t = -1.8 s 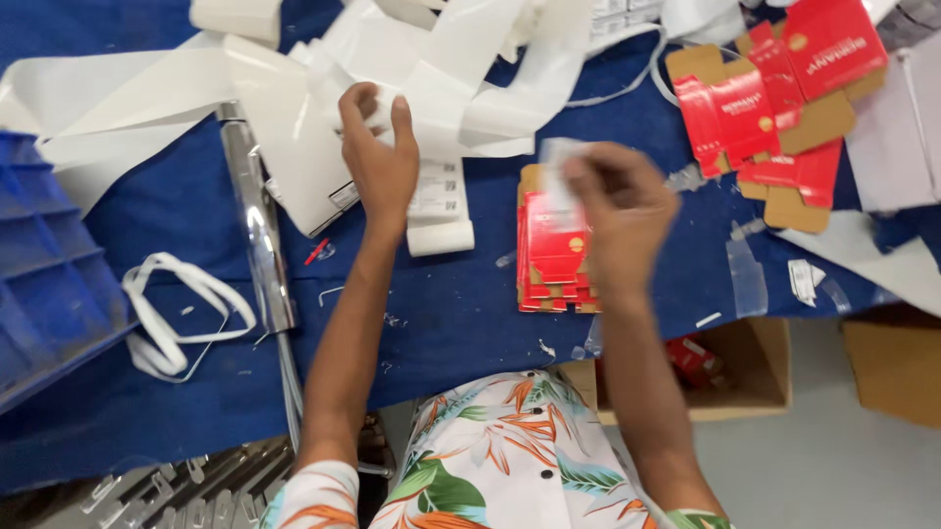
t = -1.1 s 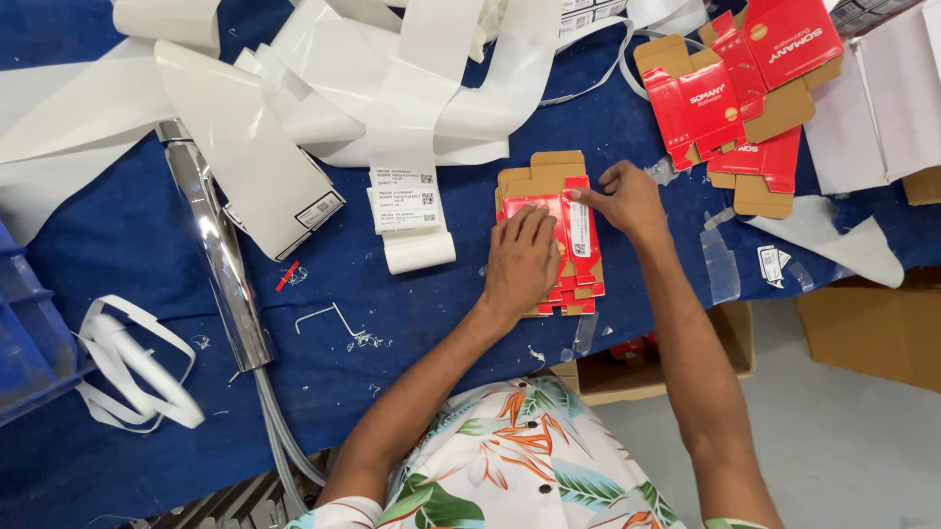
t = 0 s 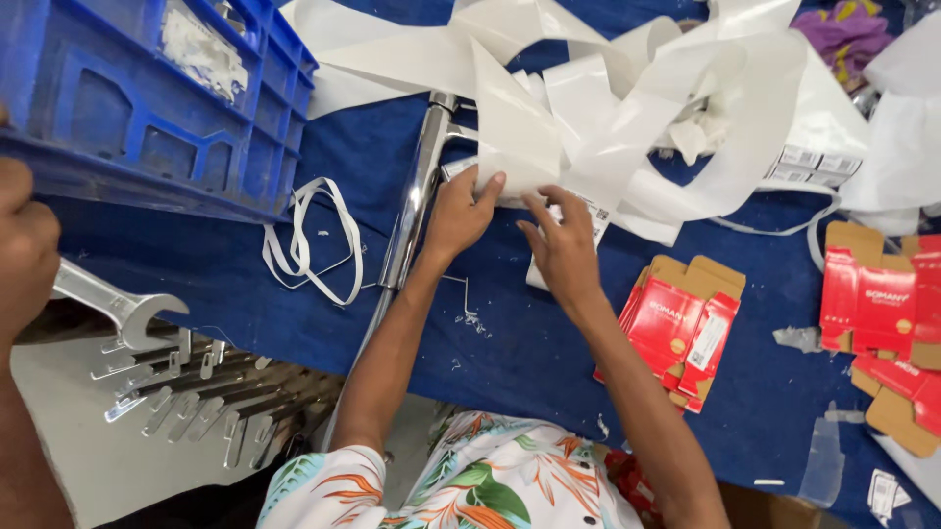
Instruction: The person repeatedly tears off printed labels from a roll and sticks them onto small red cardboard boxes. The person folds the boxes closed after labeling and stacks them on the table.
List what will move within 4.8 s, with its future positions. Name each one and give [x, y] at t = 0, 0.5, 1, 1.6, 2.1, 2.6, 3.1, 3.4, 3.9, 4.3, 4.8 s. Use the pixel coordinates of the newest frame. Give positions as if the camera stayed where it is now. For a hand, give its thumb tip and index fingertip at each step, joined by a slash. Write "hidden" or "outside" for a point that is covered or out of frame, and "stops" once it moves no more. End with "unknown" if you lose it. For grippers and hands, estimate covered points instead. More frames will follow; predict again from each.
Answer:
flat red cardboard box: [682, 326] [682, 326] [682, 326] [682, 326] [729, 358] outside hidden hidden hidden hidden hidden
white label roll with trailing backing: [544, 276] [544, 276] [544, 276] [544, 276] [544, 276] [544, 276] [544, 276] [552, 264] [563, 271] [572, 266] [572, 266]
wide white strip of small labels: [516, 140] [523, 135] [495, 144] stops
long white QR label: [707, 341] [707, 341] [707, 341] [707, 341] [755, 383] outside hidden hidden hidden hidden hidden
small black-bordered label: hidden hidden [767, 346] [703, 298] [769, 337] outside hidden hidden hidden hidden hidden
long white QR label: hidden hidden hidden hidden hidden hidden hidden hidden hidden [733, 292] [668, 328]
left hand: [502, 175]/[498, 168] [490, 158]/[472, 158] [718, 349]/[727, 289] [714, 348]/[719, 322] [768, 352]/[784, 338] [675, 316]/[682, 297] [520, 202]/[504, 190] [585, 171]/[577, 154] [595, 169]/[583, 174] [607, 175]/[596, 158] [635, 385]/[638, 372]
right hand: [523, 226]/[530, 196] [527, 220]/[524, 207] [770, 343]/[801, 317] [693, 293]/[733, 266] [736, 374]/[739, 367] outside [687, 338]/[688, 334] [591, 217]/[600, 200] [588, 207]/[595, 194] [704, 291]/[728, 281] [665, 313]/[696, 320]

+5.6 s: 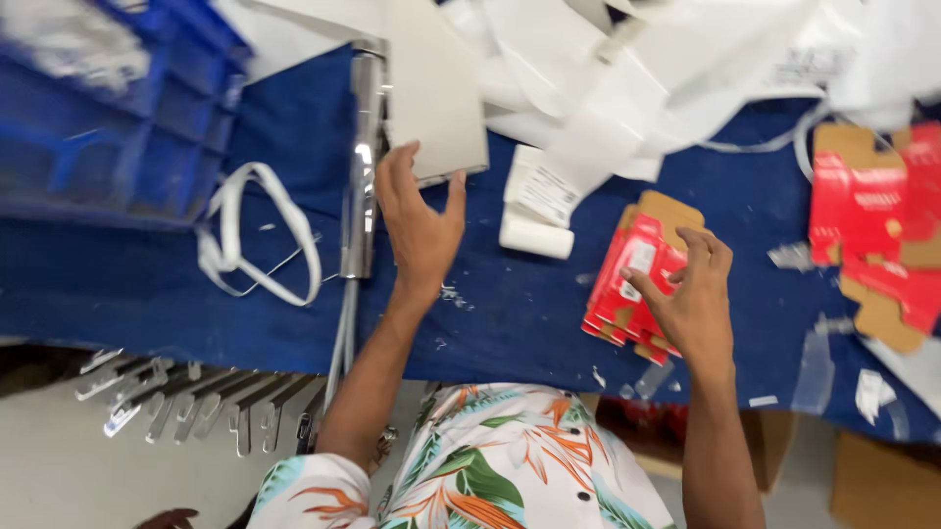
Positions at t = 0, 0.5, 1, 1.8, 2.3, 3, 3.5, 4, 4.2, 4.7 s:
flat red cardboard box: [650, 270] [650, 270] [650, 270] [650, 270] [650, 270] [777, 447] hidden hidden hidden hidden
wide white strip of small labels: [438, 110] [434, 88] [457, 117] [454, 127] stops
long white QR label: [637, 270] [637, 270] [637, 270] hidden hidden [760, 433] hidden hidden hidden hidden
small black-bordered label: hidden hidden hidden [665, 230] [644, 228] [823, 416] hidden hidden hidden hidden
left hand: [467, 182]/[425, 149] [427, 149]/[421, 156] [425, 135]/[425, 143] [646, 268]/[657, 239] [635, 258]/[644, 240] [641, 282]/[647, 268] [558, 159]/[540, 124] [556, 147]/[558, 161] [555, 141]/[559, 154] [603, 279]/[600, 274]
right hand: [619, 277]/[673, 229] [468, 191]/[473, 161] [445, 210]/[439, 191] [672, 230]/[677, 228] [646, 233]/[685, 203] [806, 465]/[809, 449] [832, 403]/[834, 406] [556, 189]/[569, 166] [554, 194]/[560, 182] [647, 250]/[668, 234]

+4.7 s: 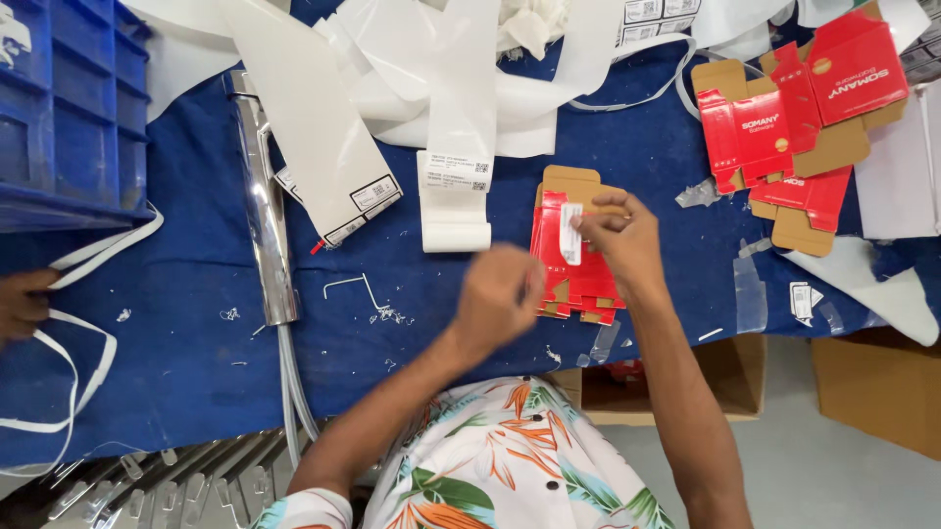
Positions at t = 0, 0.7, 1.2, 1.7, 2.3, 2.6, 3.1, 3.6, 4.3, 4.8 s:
wide white strip of small labels: [335, 162] [335, 162] [335, 162] [340, 155] [322, 160] [326, 158] [301, 161] [341, 156] [317, 160] [317, 160]
small black-bordered label: hidden hidden hidden hidden hidden hidden hidden hidden [637, 211] [569, 188]
left hand: [535, 263]/[530, 259] [554, 320]/[565, 299] [446, 249]/[424, 233] [373, 188]/[315, 168] [355, 183]/[357, 169] [354, 187]/[358, 176] [316, 180]/[313, 167] [342, 187]/[345, 178] [582, 235]/[569, 192] [569, 234]/[572, 211]
right hand: [576, 219]/[593, 197] [559, 232]/[594, 197] [570, 220]/[597, 190] [405, 203]/[409, 159] [384, 227]/[370, 216] [379, 221]/[369, 201] [395, 248]/[386, 238] [398, 227]/[381, 212] [644, 205]/[646, 201] [568, 182]/[591, 165]

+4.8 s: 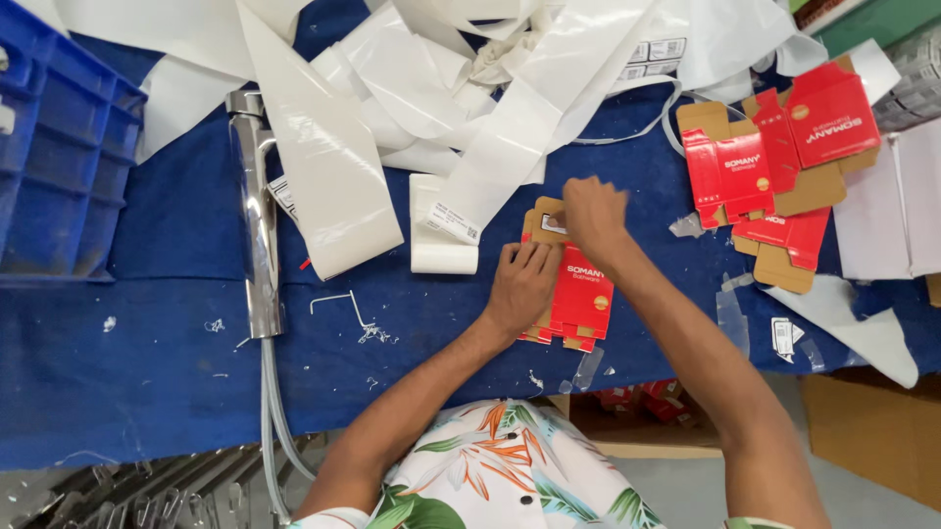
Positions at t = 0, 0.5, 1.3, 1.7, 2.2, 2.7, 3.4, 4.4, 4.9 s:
flat red cardboard box: [569, 272] [562, 271] [607, 404] hidden hidden hidden hidden hidden hidden
white label roll with trailing backing: [444, 257] [444, 257] [444, 257] [444, 257] [424, 263] [429, 259] [432, 250] stops
wide white strip of small labels: [338, 194] [338, 194] [338, 194] [338, 194] [338, 194] [338, 194] [338, 194] [338, 194] [309, 188]
long white QR label: hidden hidden hidden hidden hidden hidden [528, 269] [528, 276] [499, 299]
left hand: [554, 265]/[557, 243] [533, 248]/[543, 234] [468, 274]/[464, 257] [388, 241]/[378, 225] [440, 185]/[439, 189] [437, 183]/[433, 205] [514, 293]/[513, 289] [519, 301]/[508, 301] [321, 223]/[309, 227]
right hand: [553, 218]/[575, 203] [589, 239]/[621, 220] [724, 389]/[727, 392] [473, 243]/[478, 236] [442, 217]/[445, 196] [438, 219]/[435, 211] [533, 256]/[554, 245] [533, 315]/[555, 240] [458, 253]/[470, 225]

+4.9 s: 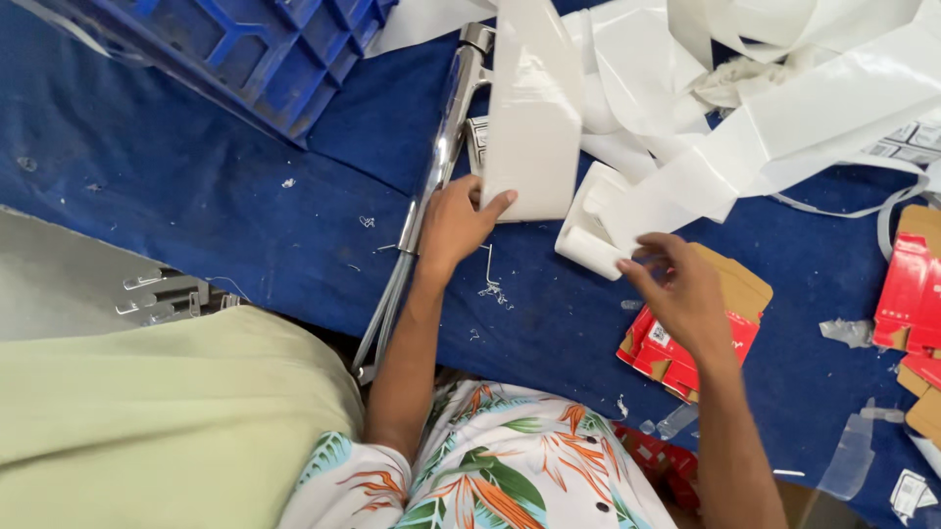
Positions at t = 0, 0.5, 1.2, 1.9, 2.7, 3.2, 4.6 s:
flat red cardboard box: [698, 320] [698, 320] [698, 320] [698, 320] [826, 471] hidden hidden
white label roll with trailing backing: [591, 251] [591, 251] [591, 251] [591, 251] [591, 251] [591, 251] [564, 261]
wide white strip of small labels: [532, 150] [512, 122] [522, 157] stops
long white QR label: [662, 332] [662, 332] hidden hidden [727, 438] hidden hidden
small black-bordered label: hidden hidden [779, 302] [685, 267] [798, 425] hidden hidden
left hand: [510, 183]/[492, 182] [487, 161]/[486, 179] [687, 281]/[697, 248] [690, 307]/[692, 297] [779, 441]/[817, 434] [640, 273]/[646, 264] [591, 206]/[588, 182]
right hand: [621, 264]/[642, 242] [496, 214]/[491, 194] [783, 298]/[782, 298] [682, 264]/[712, 260] [783, 483]/[795, 469] [789, 518]/outside [585, 235]/[600, 219]

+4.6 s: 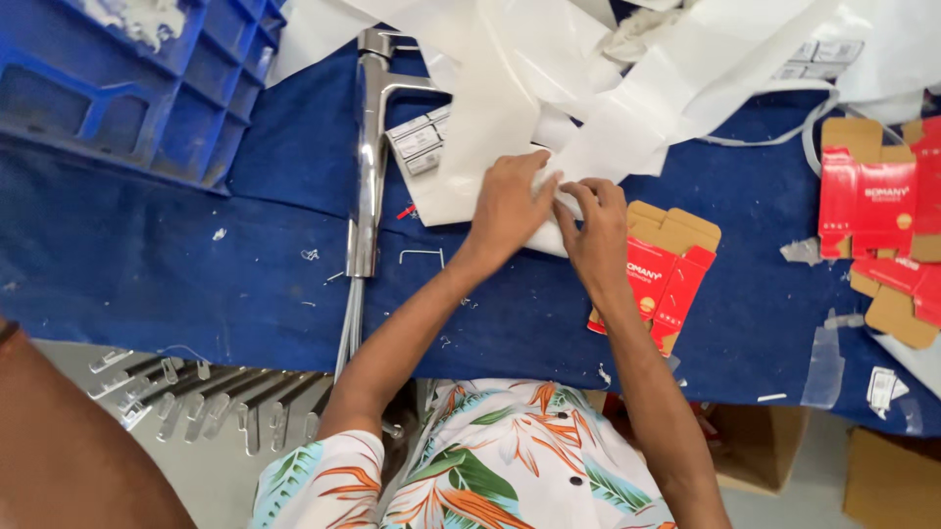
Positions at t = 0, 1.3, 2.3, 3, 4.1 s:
white label roll with trailing backing: [544, 235] [525, 240] [553, 240] stops
long white QR label: hidden hidden [743, 287] [700, 304] [704, 301]
left hand: [557, 177]/[549, 156] [518, 169]/[510, 152] [635, 225]/[635, 201] [663, 307]/[674, 285] [485, 212]/[470, 200]
right hand: [558, 206]/[568, 188] [564, 229]/[574, 206] [735, 283]/[751, 271] [679, 310]/[724, 297] [515, 232]/[518, 207]

